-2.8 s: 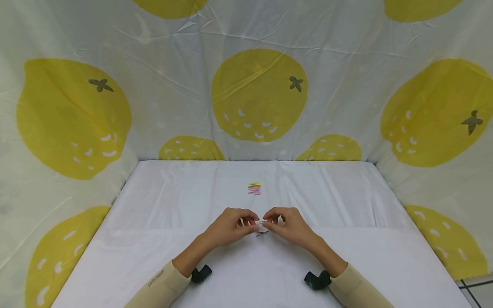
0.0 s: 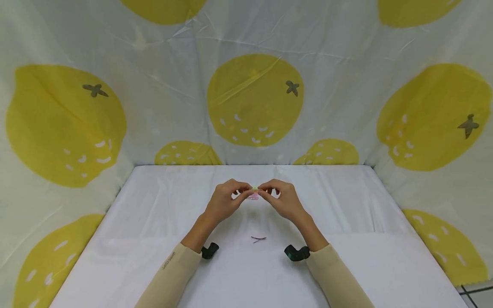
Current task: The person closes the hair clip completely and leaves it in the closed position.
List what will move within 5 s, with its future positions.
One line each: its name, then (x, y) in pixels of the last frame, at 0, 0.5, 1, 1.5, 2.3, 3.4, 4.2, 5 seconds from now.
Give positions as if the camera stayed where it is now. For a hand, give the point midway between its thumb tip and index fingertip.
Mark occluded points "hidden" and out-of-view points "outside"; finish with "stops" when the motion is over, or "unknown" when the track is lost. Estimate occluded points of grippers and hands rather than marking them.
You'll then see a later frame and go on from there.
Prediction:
white hair clip: (255, 191) (256, 190) (255, 191) (254, 191) (255, 191) (253, 196) (253, 197) (253, 201)

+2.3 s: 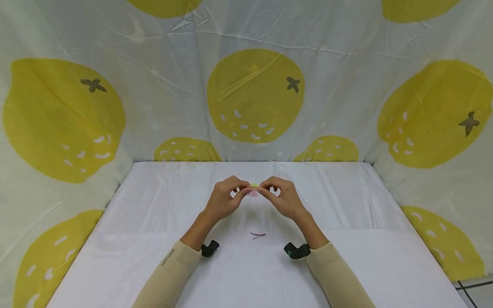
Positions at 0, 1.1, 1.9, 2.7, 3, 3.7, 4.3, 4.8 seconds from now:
white hair clip: (255, 188) (253, 192) (253, 194) (253, 197) stops
left hand: (246, 191) (244, 195) (242, 196) (242, 198) (242, 198) (241, 198) (240, 201) (238, 203)
right hand: (254, 191) (253, 194) (252, 194) (252, 198) (252, 198) stops

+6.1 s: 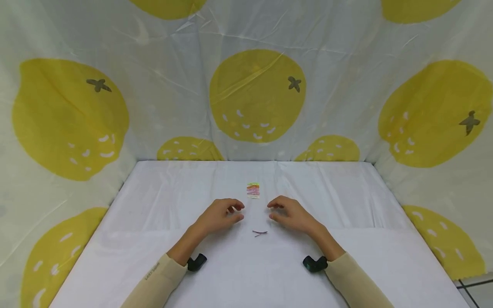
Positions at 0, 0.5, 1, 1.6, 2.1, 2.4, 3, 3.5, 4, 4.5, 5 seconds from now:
dark purple hair clip: (260, 233) (260, 233) (260, 233) (260, 233) (260, 233) (259, 233) (259, 225) (259, 211) (259, 202) (258, 194) (258, 191)
left hand: (238, 214) (244, 224) (247, 231) (248, 234) (249, 236) (249, 236) (251, 230) (251, 216) (251, 205) (255, 196) (253, 194)
right hand: (264, 213) (263, 221) (260, 230) (259, 233) (259, 236) (258, 235) (256, 228) (255, 214) (255, 206) (258, 195) (256, 191)

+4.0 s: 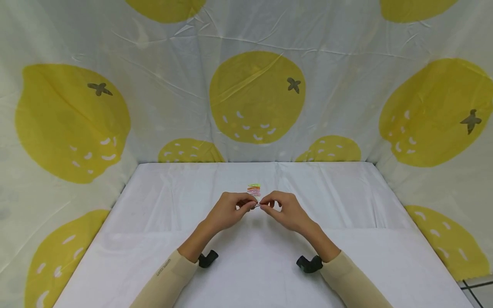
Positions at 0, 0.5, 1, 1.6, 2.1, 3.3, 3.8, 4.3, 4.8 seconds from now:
dark purple hair clip: (260, 204) (259, 195) (258, 192) (258, 191) (257, 192) (257, 193) (257, 192) (256, 195) (255, 200)
left hand: (251, 206) (255, 197) (253, 195) (252, 194) (251, 193) (249, 194) (249, 193) (245, 197) (244, 201)
right hand: (256, 207) (258, 196) (256, 193) (256, 193) (256, 194) (256, 196) (256, 194) (255, 196) (254, 200)

